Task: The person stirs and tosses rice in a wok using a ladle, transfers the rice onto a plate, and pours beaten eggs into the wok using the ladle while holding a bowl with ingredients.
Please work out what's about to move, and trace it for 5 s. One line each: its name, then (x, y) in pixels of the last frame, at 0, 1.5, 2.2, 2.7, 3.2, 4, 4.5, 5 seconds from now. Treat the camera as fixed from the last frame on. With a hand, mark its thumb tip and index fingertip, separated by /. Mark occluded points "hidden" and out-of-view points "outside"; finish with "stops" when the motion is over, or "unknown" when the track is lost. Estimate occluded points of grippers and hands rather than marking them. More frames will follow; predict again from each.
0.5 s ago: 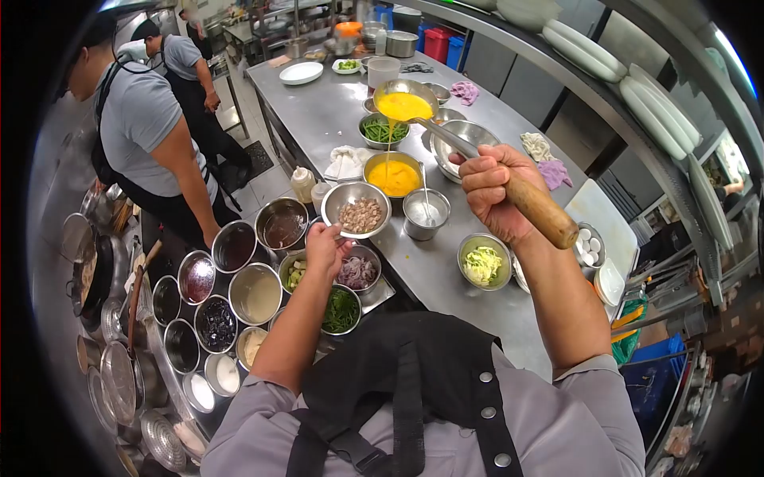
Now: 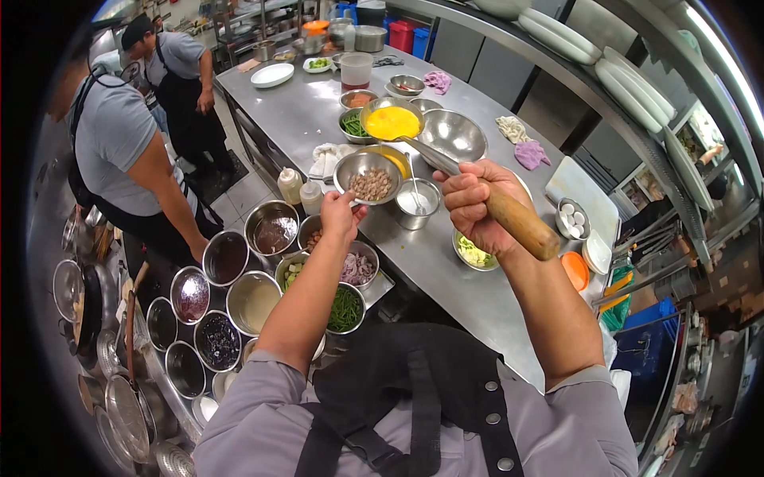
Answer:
metal ladle with wooden handle: (444, 163) hidden hidden outside stops

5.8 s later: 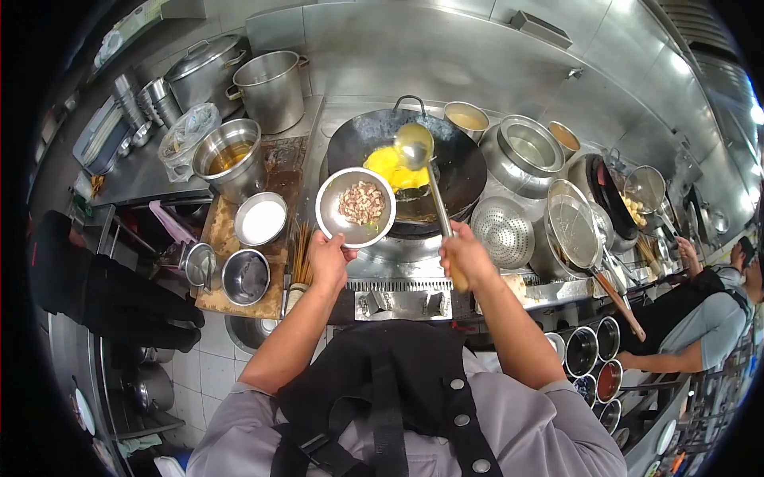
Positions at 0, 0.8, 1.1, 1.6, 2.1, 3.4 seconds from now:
metal ladle with wooden handle: (438, 204) (447, 221) (448, 209) (436, 218) (455, 189) (452, 219)
small steel bowl of diced meat: (355, 207) (326, 228) (317, 234) (324, 236) (350, 224) (340, 224)
left hand: (341, 231)/(340, 228) (307, 248)/(303, 253) (297, 255)/(294, 260) (301, 255)/(298, 261) (326, 239)/(321, 246) (316, 240)/(311, 248)
right hand: (447, 239)/(447, 226) (448, 261)/(455, 237) (448, 249)/(454, 230) (451, 262)/(452, 242) (465, 234)/(467, 213) (451, 261)/(458, 239)

